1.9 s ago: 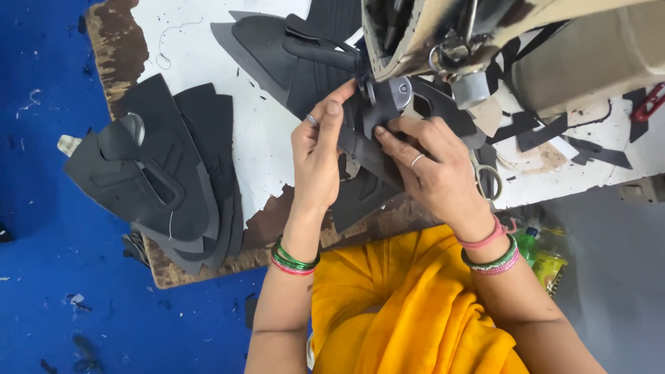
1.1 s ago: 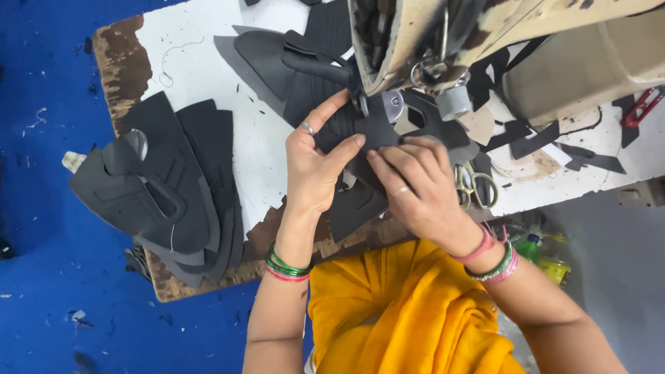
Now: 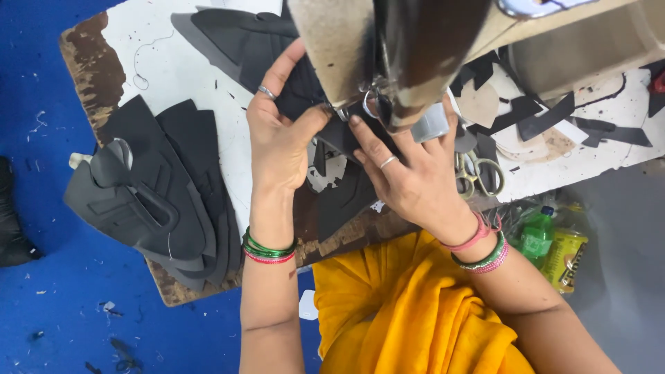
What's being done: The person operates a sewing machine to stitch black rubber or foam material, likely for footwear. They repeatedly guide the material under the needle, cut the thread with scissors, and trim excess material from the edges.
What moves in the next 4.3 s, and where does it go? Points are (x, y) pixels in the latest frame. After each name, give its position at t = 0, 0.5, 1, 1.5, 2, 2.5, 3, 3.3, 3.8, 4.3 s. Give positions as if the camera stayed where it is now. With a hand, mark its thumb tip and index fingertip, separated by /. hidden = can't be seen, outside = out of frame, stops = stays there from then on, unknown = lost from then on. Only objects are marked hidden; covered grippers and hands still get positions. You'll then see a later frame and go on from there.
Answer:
scissors with olive-green handles: (473, 158) (473, 158) (466, 155) (532, 197) (351, 234) (463, 188) (491, 151) stops
black shoe upper with grey edge: (286, 68) (265, 190) (310, 194) (310, 194) (310, 194) (310, 194) (350, 219) (354, 219) (356, 216) (362, 201)
black shoe upper with grey edge: (348, 197) (348, 197) (348, 197) (300, 122) (145, 134) (209, 30) hidden hidden hidden hidden
left hand: (329, 108)/(307, 44) (358, 190)/(313, 153) (254, 149)/(261, 124) (326, 95)/(324, 105) (202, 181)/(159, 189) (288, 103)/(236, 57) (348, 159)/(329, 120) (348, 154)/(330, 113) (345, 145)/(318, 109) (334, 145)/(320, 120)
right hand: (359, 149)/(352, 119) (473, 183)/(477, 162) (470, 182)/(480, 160) (590, 229)/(526, 206) (404, 250)/(355, 253) (431, 222)/(446, 198) (375, 214)/(371, 177) (372, 208)/(369, 164) (376, 198)/(373, 149) (384, 179)/(377, 140)

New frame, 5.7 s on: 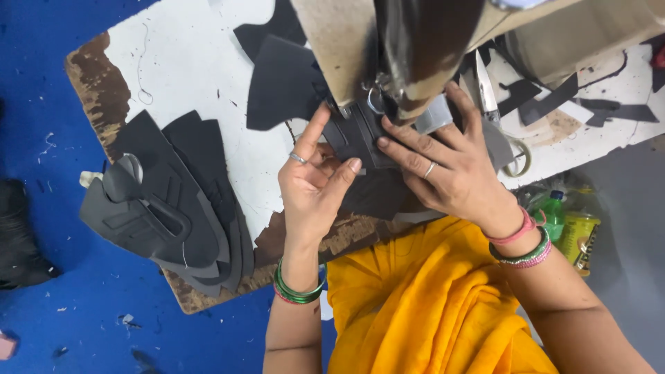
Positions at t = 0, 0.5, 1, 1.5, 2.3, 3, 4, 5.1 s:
black shoe upper with grey edge: (369, 145) (374, 141) (393, 154) (426, 137) (424, 112) (443, 99) stops
left hand: (358, 160)/(326, 108) (350, 139)/(318, 83) (344, 126)/(314, 66) (330, 114)/(299, 54) (298, 123)/(273, 117) (419, 224)/(425, 207) (478, 210)/(489, 190) (179, 187)/(171, 185)
right hand: (409, 164)/(382, 139) (395, 145)/(373, 122) (429, 135)/(437, 102) outside (542, 99)/(549, 88) (516, 90)/(536, 72) (537, 140)/(548, 139) (474, 143)/(466, 130)

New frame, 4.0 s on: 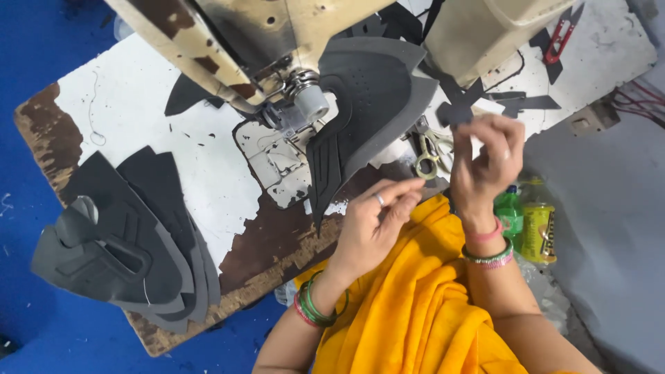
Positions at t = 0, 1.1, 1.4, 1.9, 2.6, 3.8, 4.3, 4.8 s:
black shoe upper with grey edge: (112, 244) (112, 258) (97, 244) (99, 248) (289, 242) (311, 237) (261, 280) outside
left hand: (415, 197)/(423, 178) (140, 221)/(131, 220) (82, 233)/(67, 239) (192, 247)/(176, 261) (169, 246)/(160, 250) (305, 247)/(291, 250) (253, 296)/(227, 270) (306, 294)/(292, 277)
right hand: (460, 129)/(466, 127) (409, 140)/(400, 129) (366, 183)/(356, 168) (272, 247)/(245, 213) (422, 183)/(432, 167) (363, 200)/(354, 184) (290, 252)/(289, 230) (329, 267)/(312, 241)

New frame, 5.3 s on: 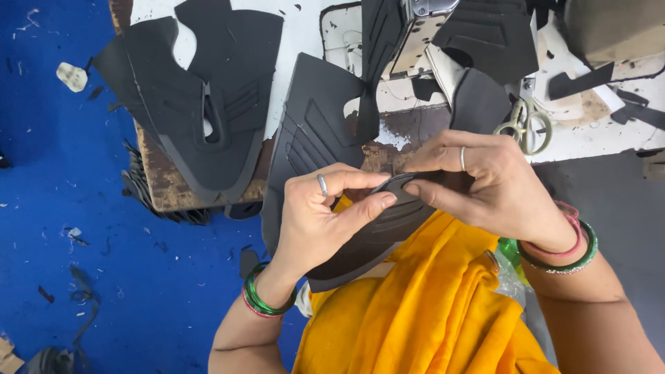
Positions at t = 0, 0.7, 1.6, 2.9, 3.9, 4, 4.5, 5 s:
black shoe upper with grey edge: (364, 213) (364, 211) (376, 213) (367, 205) (380, 87) (379, 84) (376, 76) (373, 72)
left hand: (387, 201)/(385, 179) (389, 203)/(388, 173) (380, 198)/(385, 169) (381, 190)/(388, 160) (389, 29)/(390, 17) (388, 24)/(390, 13) (386, 21)/(389, 10) (385, 21)/(387, 8)
right hand: (416, 190)/(409, 174) (414, 180)/(409, 173) (436, 193)/(400, 165) (432, 190)/(405, 161) (453, 27)/outside (453, 29)/outside (447, 30)/outside (447, 25)/outside

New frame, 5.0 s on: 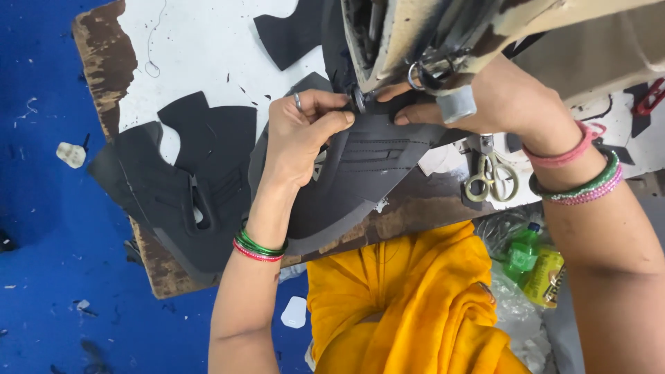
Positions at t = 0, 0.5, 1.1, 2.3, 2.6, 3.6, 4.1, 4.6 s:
black shoe upper with grey edge: (343, 166) (354, 156) (334, 127) (299, 108) (293, 104) (305, 68) (306, 49) (297, 194)
left hand: (348, 115)/(347, 103) (346, 109)/(345, 98) (347, 82)/(352, 69) (364, 143)/(340, 102) (364, 141)/(338, 99) (357, 130)/(334, 67) (345, 104)/(319, 41) (412, 307)/(431, 294)
right hand: (403, 125)/(387, 99) (403, 125)/(389, 96) (389, 132)/(408, 104) (397, 178)/(376, 163) (392, 177)/(373, 165) (382, 173)/(376, 146) (382, 155)/(381, 125) (480, 202)/(502, 171)

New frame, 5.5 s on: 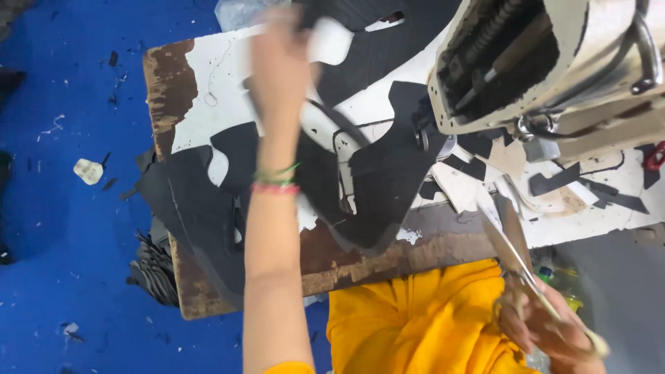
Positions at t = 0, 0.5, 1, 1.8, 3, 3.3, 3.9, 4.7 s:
scissors with olive-green handles: (532, 283) (408, 222) (450, 250) (564, 223) stops
black shoe upper with grey edge: (332, 73) (182, 148) (355, 36) hidden hidden hidden hidden hidden
black shoe upper with grey edge: (369, 192) (369, 192) (369, 192) (436, 209) (439, 175) (440, 178) (445, 176) (470, 200)
left hand: (307, 37)/(291, 15) (174, 138)/(122, 169) (245, 5)/outside (422, 165)/(409, 143) (416, 199)/(404, 160) (415, 198)/(401, 157) (415, 192)/(396, 144) (403, 160)/(395, 103)
right hand: (578, 327)/(504, 281) (461, 235)/(405, 246) (471, 294)/(436, 264) (434, 229)/(439, 192) (449, 213)/(441, 172) (457, 209)/(439, 185) (458, 202)/(438, 173) (656, 158)/(657, 142)

